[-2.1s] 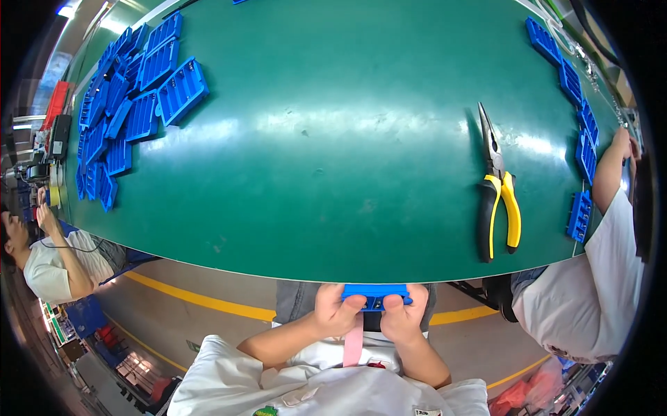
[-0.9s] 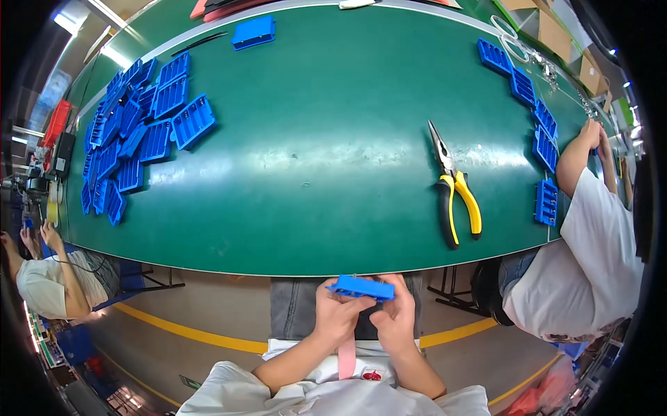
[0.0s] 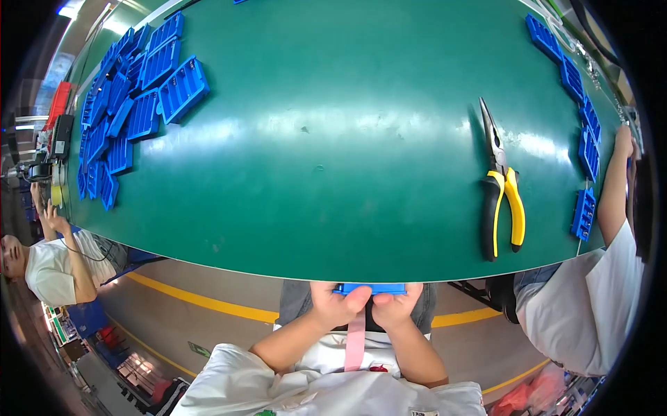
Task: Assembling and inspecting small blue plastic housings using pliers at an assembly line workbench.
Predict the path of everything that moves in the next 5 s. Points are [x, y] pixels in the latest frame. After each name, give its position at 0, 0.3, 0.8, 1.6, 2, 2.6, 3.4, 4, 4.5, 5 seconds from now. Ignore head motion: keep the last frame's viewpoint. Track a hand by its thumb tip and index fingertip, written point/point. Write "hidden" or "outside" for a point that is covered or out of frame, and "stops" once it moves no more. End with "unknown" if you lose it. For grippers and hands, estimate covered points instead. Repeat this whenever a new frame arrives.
blue plastic battery housing: [372, 289] [372, 301] [372, 296] [371, 309] [373, 299] hidden hidden hidden hidden hidden
yellow and black needle-nose pliers: [500, 177] [500, 177] [500, 177] [500, 177] [500, 177] [484, 172] [531, 175] [526, 179] [517, 175] [519, 182]
blue plastic battery housing: hidden hidden hidden [540, 115] [540, 115] [540, 115] [540, 115] [497, 128] [587, 183] [565, 48]
left hand: [367, 294]/[363, 268] [353, 313]/[371, 280] [359, 292]/[372, 281] [362, 300]/[374, 301] [364, 290]/[375, 296] [72, 129]/[66, 136] [504, 124]/[531, 76] [481, 133]/[492, 110] [525, 172]/[582, 153] [500, 70]/[553, 37]
right hand: [374, 308]/[381, 264] [383, 304]/[369, 288] [384, 292]/[372, 285] [386, 298]/[378, 297] [397, 288]/[386, 289] [450, 202]/[482, 192] [502, 186]/[507, 180] [503, 192]/[497, 184] [495, 186]/[488, 181] [495, 194]/[491, 187]

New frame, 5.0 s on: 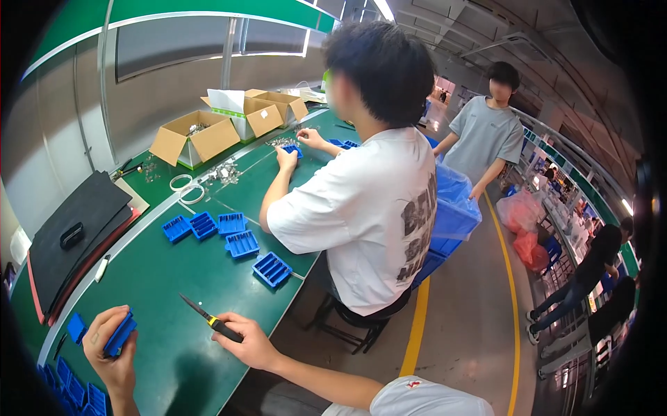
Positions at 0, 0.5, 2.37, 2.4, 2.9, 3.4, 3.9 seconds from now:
yellow and black needle-nose pliers: [215, 322] [221, 339] [198, 360] [197, 362] [184, 372] [178, 368] [182, 366]
blue plastic battery housing: [120, 335] [131, 334] [96, 310] [100, 308] [109, 329] stops
left hand: [134, 336]/[125, 318] [146, 329]/[134, 311] [105, 319]/[88, 303] [109, 318]/[91, 300] [123, 335]/[105, 314] stops
right hand: [218, 338]/[216, 337] [226, 356]/[217, 354] [201, 379]/[191, 369] [199, 380]/[190, 372] [195, 394]/[186, 393] [186, 389]/[184, 388] [189, 386]/[188, 388]

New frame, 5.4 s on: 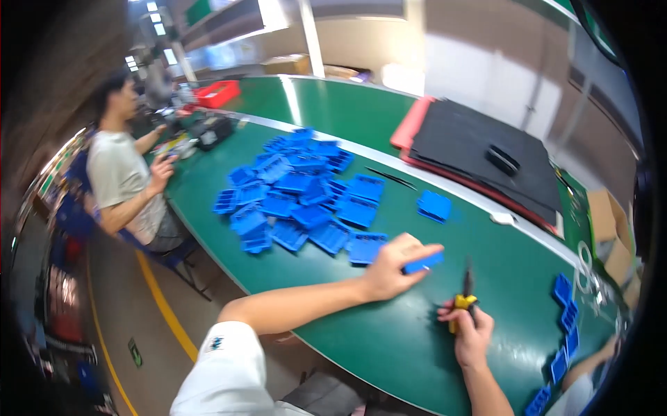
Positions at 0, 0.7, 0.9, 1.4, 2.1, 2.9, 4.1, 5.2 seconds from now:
yellow and black needle-nose pliers: [465, 303] [441, 311] [438, 312] [439, 313] [433, 316] [433, 315] [422, 325] [427, 322]
left hand: [424, 272]/[440, 245] [415, 267]/[433, 248] [415, 268]/[434, 251] [415, 265]/[433, 251] [417, 265]/[431, 247] [416, 269]/[433, 250] [416, 268]/[431, 249] [413, 259]/[432, 245]
right hand: [458, 311]/[448, 315] [435, 328]/[429, 328] [432, 329]/[428, 327] [432, 328]/[428, 327] [430, 335]/[424, 333] [427, 334]/[424, 335] [416, 343]/[413, 342] [425, 339]/[417, 344]

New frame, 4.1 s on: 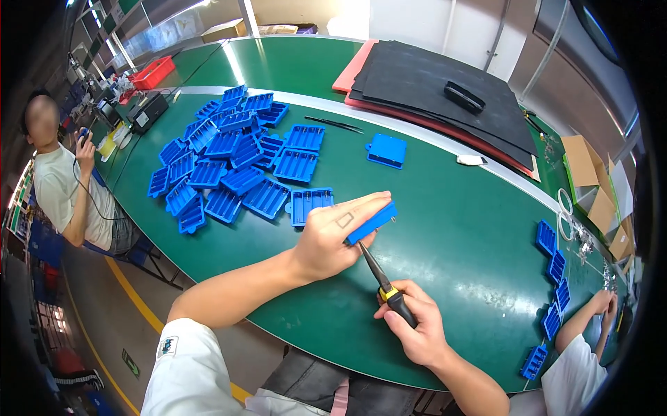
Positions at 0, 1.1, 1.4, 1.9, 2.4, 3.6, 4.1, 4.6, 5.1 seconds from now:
yellow and black needle-nose pliers: [389, 293] [395, 289] [409, 276] [412, 275] [411, 276] [405, 282] [406, 285] [463, 275] [463, 275]
blue plastic battery housing: [371, 224] [373, 215] [367, 214] [367, 214] [369, 219] [372, 222] [390, 217] [415, 318] [376, 397]
left hand: [372, 226]/[387, 201] [367, 214]/[388, 196] [373, 221]/[388, 196] [374, 221]/[388, 198] [372, 224]/[391, 203] [376, 229]/[392, 202] [370, 220]/[396, 206] [389, 328]/[403, 324] [345, 403]/[351, 376]
right hand: [386, 315]/[382, 314] [396, 309]/[387, 316] [407, 296]/[397, 300] [411, 294]/[398, 298] [409, 294]/[399, 298] [402, 302]/[395, 304] [408, 301]/[400, 311] [454, 332]/[466, 317] [366, 400]/[377, 390]

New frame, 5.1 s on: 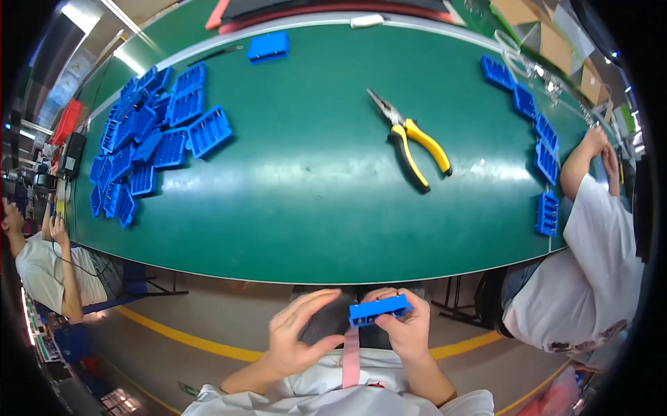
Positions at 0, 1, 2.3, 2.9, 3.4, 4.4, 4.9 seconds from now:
blue plastic battery housing: [378, 310] [370, 305] [369, 303] [369, 309] [376, 326] [343, 308] [358, 296]
left hand: [343, 330]/[332, 295] [353, 297]/[358, 287] [349, 310]/[364, 291] [357, 309]/[362, 295] [355, 317]/[367, 312] [370, 320]/[356, 300] [352, 305]/[336, 275]
right hand: [369, 318]/[375, 301] [378, 316]/[372, 289] [371, 301]/[371, 298] [370, 308]/[373, 298] [376, 324]/[376, 319] [389, 331]/[390, 281] [358, 310]/[362, 281]

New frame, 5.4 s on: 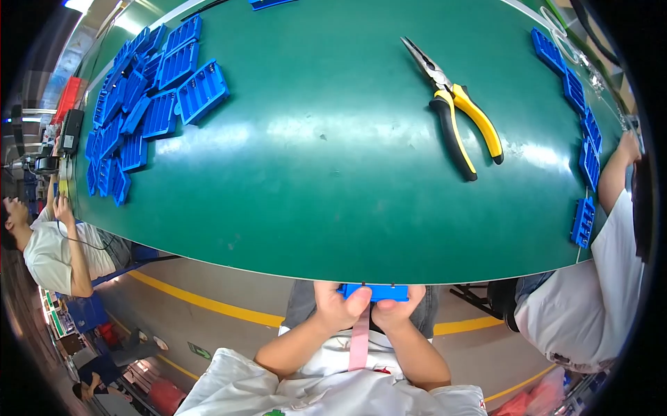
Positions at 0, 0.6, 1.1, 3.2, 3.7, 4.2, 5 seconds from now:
yellow and black needle-nose pliers: [450, 98] [450, 98] [450, 98] [424, 78] [377, 38] [371, 41] [378, 42]
blue plastic battery housing: [583, 223] [583, 223] [583, 223] [583, 223] [583, 223] [571, 218] [568, 216]
left hand: [366, 289]/[365, 265] [361, 309]/[371, 265] [353, 301]/[377, 277] [94, 109]/[84, 100] [555, 219]/[578, 188] [535, 242]/[556, 225] [543, 222]/[578, 210]
right hand: [377, 312]/[383, 265] [381, 305]/[374, 275] [387, 294]/[373, 284] [430, 108]/[446, 92] [379, 62]/[388, 53] [374, 54]/[373, 48] [379, 50]/[384, 50]

